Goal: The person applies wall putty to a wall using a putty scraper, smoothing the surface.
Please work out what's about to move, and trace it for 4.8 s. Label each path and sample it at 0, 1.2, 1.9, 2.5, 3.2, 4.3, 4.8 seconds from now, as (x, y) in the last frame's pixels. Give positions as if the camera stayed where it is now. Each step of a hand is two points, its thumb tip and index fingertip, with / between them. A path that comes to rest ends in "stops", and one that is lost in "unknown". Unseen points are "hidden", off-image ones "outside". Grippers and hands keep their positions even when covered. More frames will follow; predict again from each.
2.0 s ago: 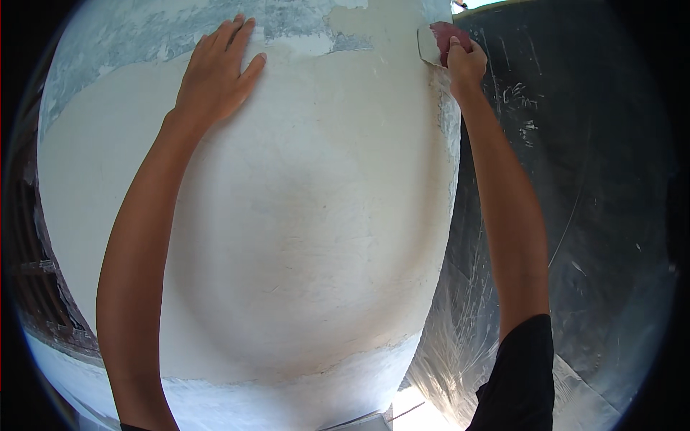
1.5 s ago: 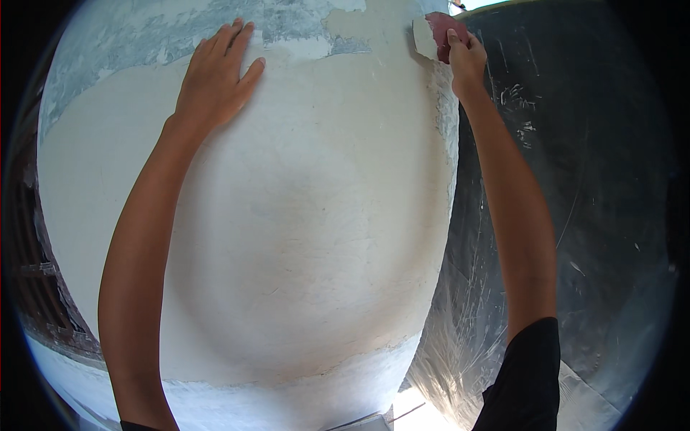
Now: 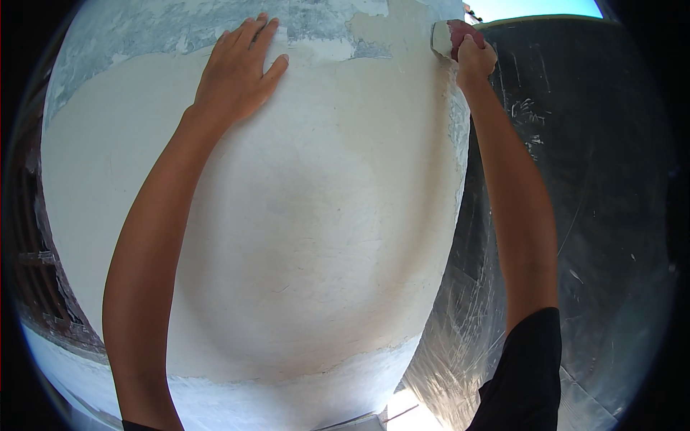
red putty scraper: (455, 40) (424, 27) (394, 34) (425, 27) (432, 21) (465, 78) (434, 209)
right hand: (465, 35)/(469, 39) (439, 23)/(441, 24) (415, 20)/(412, 24) (442, 16)/(432, 22) (446, 17)/(443, 20) (469, 70)/(473, 74) (450, 206)/(443, 200)

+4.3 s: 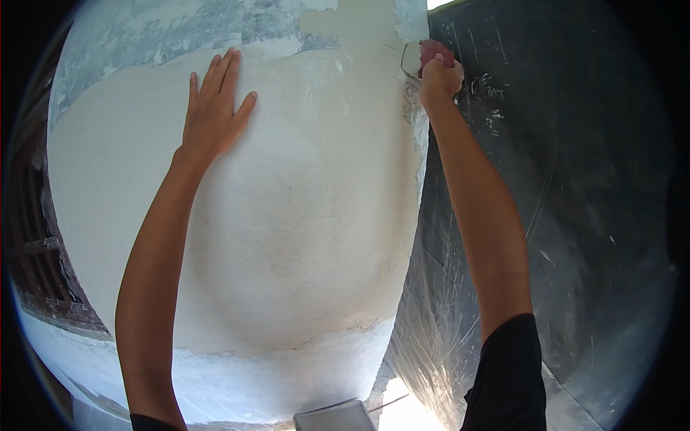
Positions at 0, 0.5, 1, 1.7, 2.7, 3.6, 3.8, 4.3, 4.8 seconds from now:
red putty scraper: (427, 60) (395, 190) (358, 351) outside outside outside (346, 430) (363, 344) (364, 153)
left hand: (247, 92)/(237, 53) (274, 208)/(263, 167) (268, 350)/(264, 327) outside outside outside outside (248, 363)/(236, 335) (201, 187)/(192, 144)
right hand: (429, 51)/(436, 56) (410, 187)/(405, 181) (369, 349)/(365, 344) outside outside outside (351, 426)/(342, 425) (375, 354)/(370, 337) (384, 164)/(380, 143)

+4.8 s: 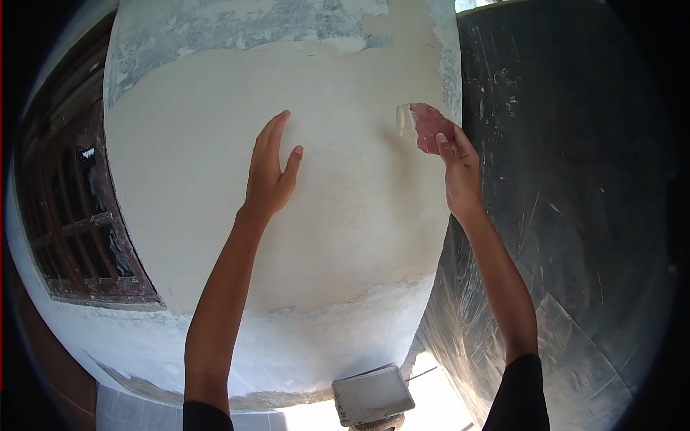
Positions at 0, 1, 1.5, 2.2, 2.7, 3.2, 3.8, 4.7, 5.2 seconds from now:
red putty scraper: (424, 127) (372, 52) (378, 59) (386, 70) (375, 62) (393, 39) (404, 45) (419, 50) (423, 51)
left hand: (295, 149)/(287, 115) (290, 77)/(285, 47) (290, 74)/(286, 47) (288, 74)/(285, 48) (292, 71)/(288, 46) (293, 72)/(289, 47) unknown
right hand: (439, 135)/(434, 121) (390, 65)/(375, 48) (400, 74)/(377, 54) (406, 84)/(383, 66) (395, 68)/(385, 57) (398, 31)/(408, 27) (410, 38)/(420, 34) (424, 44)/(431, 42) (426, 44)/(433, 43)

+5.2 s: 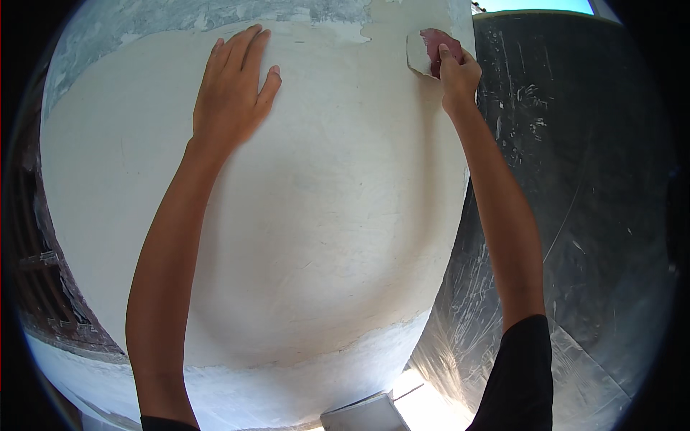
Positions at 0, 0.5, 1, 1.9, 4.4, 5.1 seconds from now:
red putty scraper: (432, 53) (394, 42) (406, 36) (410, 43) (438, 47) (420, 42)
right hand: (439, 44)/(444, 45) (407, 33)/(414, 29) (412, 28)/(419, 26) (420, 34)/(422, 35) (448, 41)/(455, 44) (429, 34)/(435, 34)

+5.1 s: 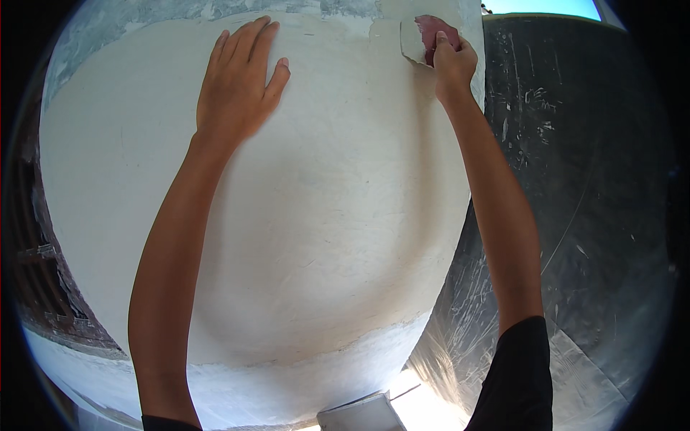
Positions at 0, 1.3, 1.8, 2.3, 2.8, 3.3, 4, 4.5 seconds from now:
red putty scraper: (428, 41) (416, 43) (420, 43) (429, 40) (446, 35) (481, 70) (459, 51) (477, 68)
right hand: (438, 33)/(444, 33) (423, 34)/(429, 33) (427, 34)/(434, 32) (440, 31)/(446, 31) (460, 33)/(464, 35) (488, 65)/(494, 68) (477, 51)/(476, 49) (488, 67)/(489, 69)

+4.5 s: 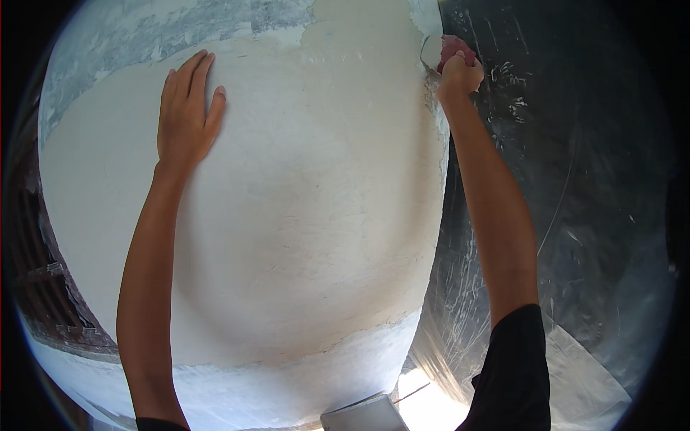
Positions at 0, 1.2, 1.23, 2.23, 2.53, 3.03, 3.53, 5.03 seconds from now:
red putty scraper: (446, 54) (437, 119) (431, 127) (390, 402) (387, 429) outside outside outside
left hand: (213, 88)/(212, 54) (273, 154)/(268, 114) (276, 159)/(271, 119) (330, 380)/(332, 368) (330, 416)/(330, 408) outside outside outside
right hand: (457, 51)/(460, 53) (451, 117)/(451, 114) (447, 127)/(445, 123) (401, 402)/(398, 398) (397, 429)/(395, 424) outside outside outside

